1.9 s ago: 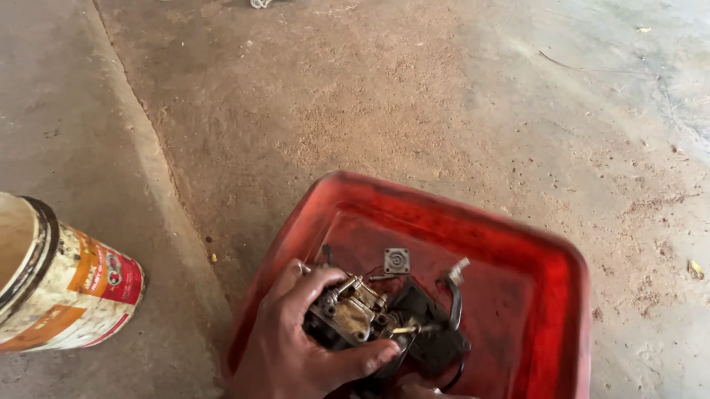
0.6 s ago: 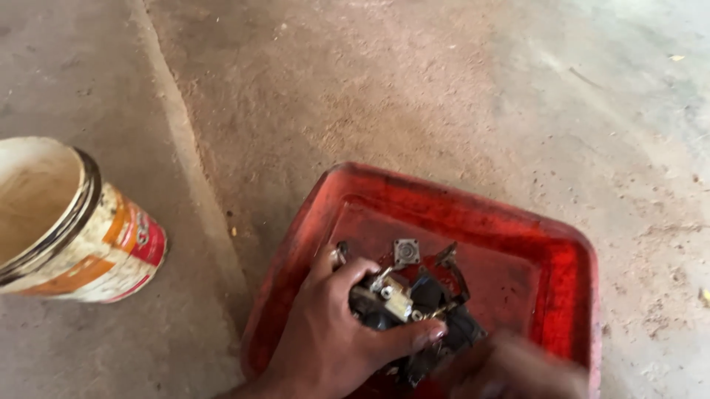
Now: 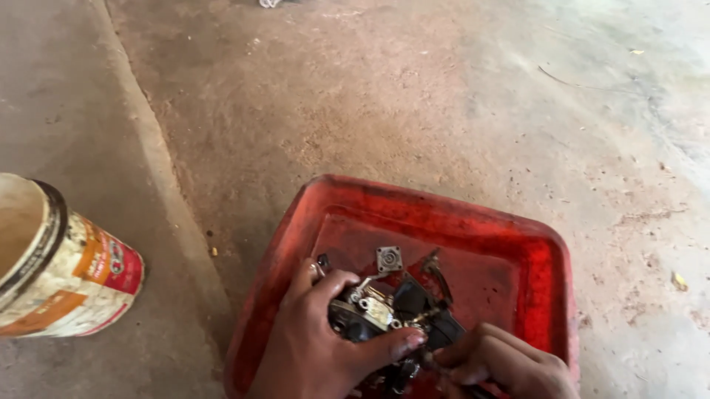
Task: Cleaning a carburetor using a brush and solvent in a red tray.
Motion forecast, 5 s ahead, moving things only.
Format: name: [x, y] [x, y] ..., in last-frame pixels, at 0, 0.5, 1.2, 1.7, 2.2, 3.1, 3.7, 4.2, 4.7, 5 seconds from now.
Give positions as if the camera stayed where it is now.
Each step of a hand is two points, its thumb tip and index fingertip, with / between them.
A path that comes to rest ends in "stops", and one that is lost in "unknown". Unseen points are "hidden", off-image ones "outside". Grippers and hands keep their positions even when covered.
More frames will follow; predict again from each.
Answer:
metal carburetor body: [375, 319] [382, 317] [379, 322] [377, 326] [377, 329] [255, 299] [429, 362] [429, 360] [418, 361] [422, 360]
thin black-handled brush: [475, 389] [489, 388] hidden hidden outside outside outside outside outside outside
left hand: [416, 337]/[357, 288] [422, 337]/[364, 284] [417, 349]/[365, 301] [414, 355]/[360, 304] [418, 350]/[365, 301] [293, 305]/[229, 194] [488, 370]/[388, 271] [480, 369]/[381, 277] [482, 337]/[372, 300] [479, 328]/[373, 279]
right hand: [437, 357]/[466, 386] [447, 361]/[468, 379] [455, 357]/[464, 364] [458, 370]/[473, 376] [463, 374]/[483, 378] outside outside outside outside outside

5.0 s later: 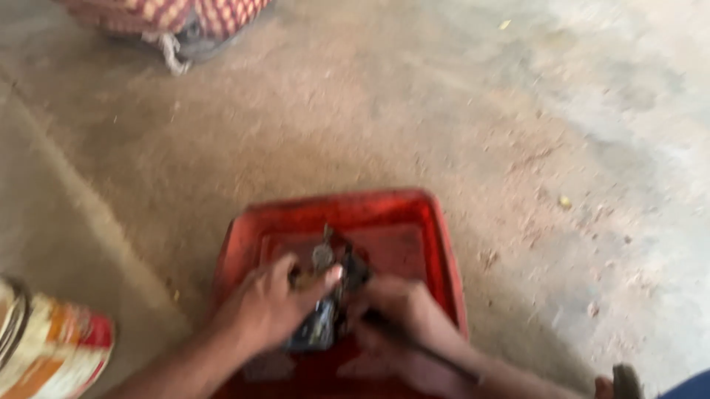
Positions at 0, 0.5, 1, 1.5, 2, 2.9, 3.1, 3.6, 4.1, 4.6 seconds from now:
metal carburetor body: [314, 307] [285, 299] [295, 303] [285, 287] [297, 302] [302, 301] [303, 304] [302, 299] [302, 303] [300, 306]
thin black-handled brush: [410, 344] [413, 319] [431, 357] [393, 350] [401, 316] [402, 313] [403, 322] [393, 316] [405, 335] [392, 328]
grey metal float bowl cover: [354, 297] [354, 297] [354, 297] [373, 277] [363, 259] stops
left hand: [330, 276]/[283, 268] [289, 255]/[255, 271] [287, 250]/[283, 291] [275, 245]/[264, 280] [297, 267]/[267, 263] [317, 272]/[288, 265] [314, 270]/[283, 260] [317, 272]/[289, 269] [305, 265]/[283, 274] [302, 270]/[279, 271]
right hand: [362, 330]/[353, 314] [379, 331]/[365, 343] [413, 363]/[398, 361] [377, 350]/[359, 321] [381, 328]/[370, 327] [365, 306]/[345, 289] [374, 321]/[344, 293] [369, 310]/[345, 280] [367, 323]/[346, 291] [367, 330]/[339, 307]

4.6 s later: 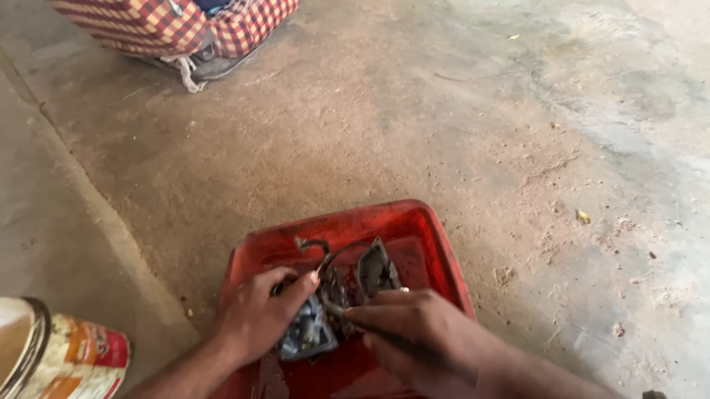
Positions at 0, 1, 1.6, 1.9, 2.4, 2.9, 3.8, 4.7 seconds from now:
metal carburetor body: [307, 317] [303, 308] [301, 317] [300, 312] [302, 310] [302, 310] [305, 305] [301, 302]
thin black-handled brush: [399, 341] [390, 374] [397, 347] [396, 374] [405, 352] [381, 385] [383, 378] [386, 366]
left hand: [308, 281]/[286, 282] [301, 260]/[287, 304] [294, 262]/[296, 296] [292, 261]/[297, 304] [294, 260]/[294, 296] [296, 258]/[288, 296] [295, 259]/[283, 301] [292, 261]/[284, 303]
right hand: [374, 344]/[345, 321] [366, 366]/[351, 341] [373, 348]/[354, 346] [375, 364]/[357, 347] [372, 348]/[349, 336] [362, 376]/[348, 355] [360, 371]/[346, 345] [361, 364]/[342, 343]

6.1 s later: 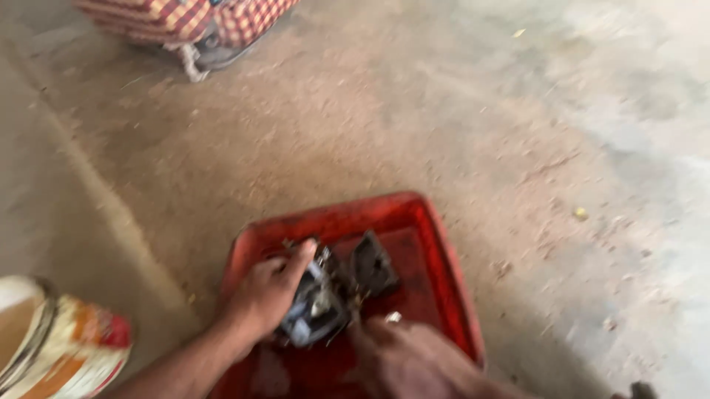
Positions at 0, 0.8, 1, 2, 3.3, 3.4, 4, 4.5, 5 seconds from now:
metal carburetor body: [315, 298] [311, 304] [307, 310] [308, 309] [299, 296] [300, 296] [302, 301] stops
thin black-handled brush: [375, 366] [387, 368] [389, 366] [403, 333] [377, 349] [399, 330] [388, 354] stops
left hand: [304, 249]/[291, 293] [301, 254]/[287, 304] [300, 257]/[287, 302] [307, 261]/[290, 293] [284, 250]/[278, 300] [287, 251]/[277, 300] [297, 259]/[285, 297] [302, 257]/[290, 291] [302, 260]/[288, 284]
right hand: [360, 372]/[366, 347] [363, 349]/[350, 318] [361, 347]/[342, 314] [375, 337]/[353, 318] [365, 359]/[363, 362] [373, 341]/[358, 331] [360, 350]/[338, 318] [355, 342]/[337, 307] [356, 346]/[336, 319]

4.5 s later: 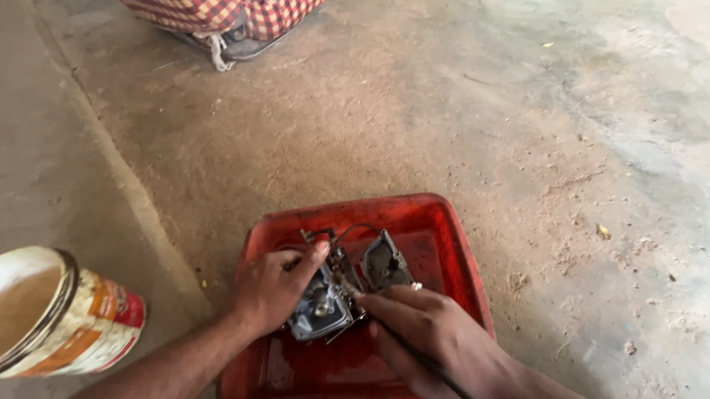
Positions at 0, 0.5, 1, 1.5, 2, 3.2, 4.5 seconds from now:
metal carburetor body: [321, 292] [320, 295] [320, 291] [321, 295] [322, 294] [335, 292] [336, 290]
thin black-handled brush: [410, 350] [406, 353] [409, 368] [389, 372] [396, 372] [390, 344] [394, 353]
left hand: [323, 247]/[308, 280] [324, 250]/[305, 273] [322, 248]/[303, 280] [325, 256]/[302, 272] [325, 248]/[302, 288] [330, 242]/[321, 275] [331, 239]/[337, 278]
right hand: [377, 334]/[360, 299] [377, 338]/[357, 311] [380, 350]/[358, 320] [375, 360]/[370, 355] [371, 364]/[363, 347] [371, 349]/[361, 329] [369, 345]/[342, 310]

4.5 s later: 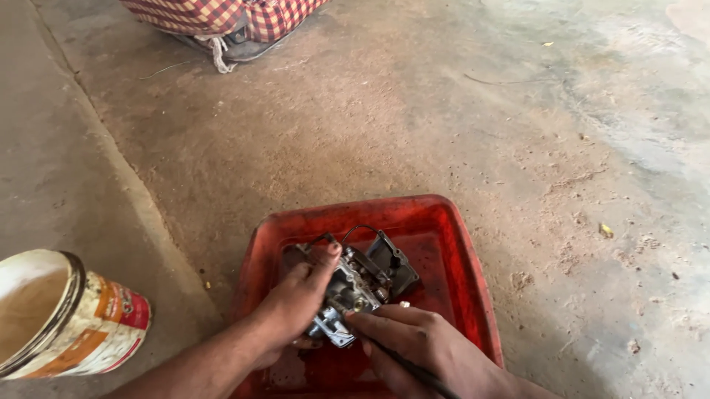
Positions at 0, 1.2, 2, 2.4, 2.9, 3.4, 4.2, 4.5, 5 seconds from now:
metal carburetor body: [339, 295] [344, 297] [332, 288] [324, 291] [274, 247] [313, 266] [331, 287] [292, 252] [309, 276]
thin black-handled brush: [399, 359] [458, 271] [444, 280] [451, 272] [455, 240] [450, 242] [460, 239] stops
left hand: [334, 243]/[340, 282] [328, 249]/[325, 259] [325, 248]/[323, 281] [312, 272]/[318, 286] [245, 246]/[270, 234] [278, 267]/[287, 227] [312, 275]/[318, 236] [254, 264]/[284, 256] unknown
right hand: [374, 352]/[346, 316] [424, 286]/[408, 298] [419, 283]/[410, 280] [427, 274]/[426, 280] [445, 238]/[432, 242] [441, 241]/[433, 249] [444, 238]/[439, 246] [448, 240]/[439, 244] [450, 241]/[442, 245]

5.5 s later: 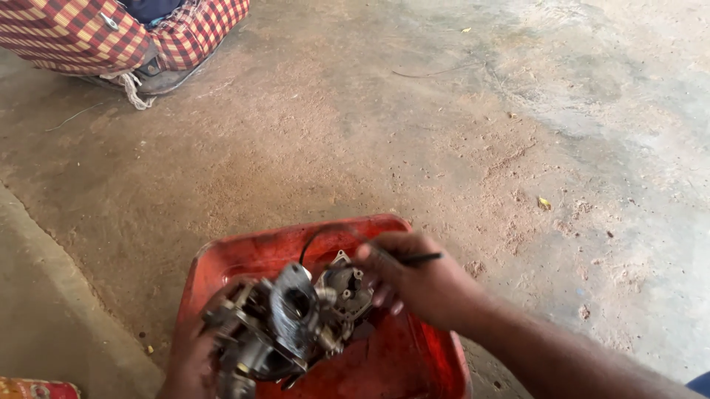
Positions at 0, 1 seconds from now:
metal carburetor body: [273, 328] [274, 343]
thin black-handled brush: [394, 262] [389, 307]
left hand: [241, 368]/[245, 343] [244, 348]/[268, 293]
right hand: [359, 252]/[362, 278] [372, 295]/[381, 312]

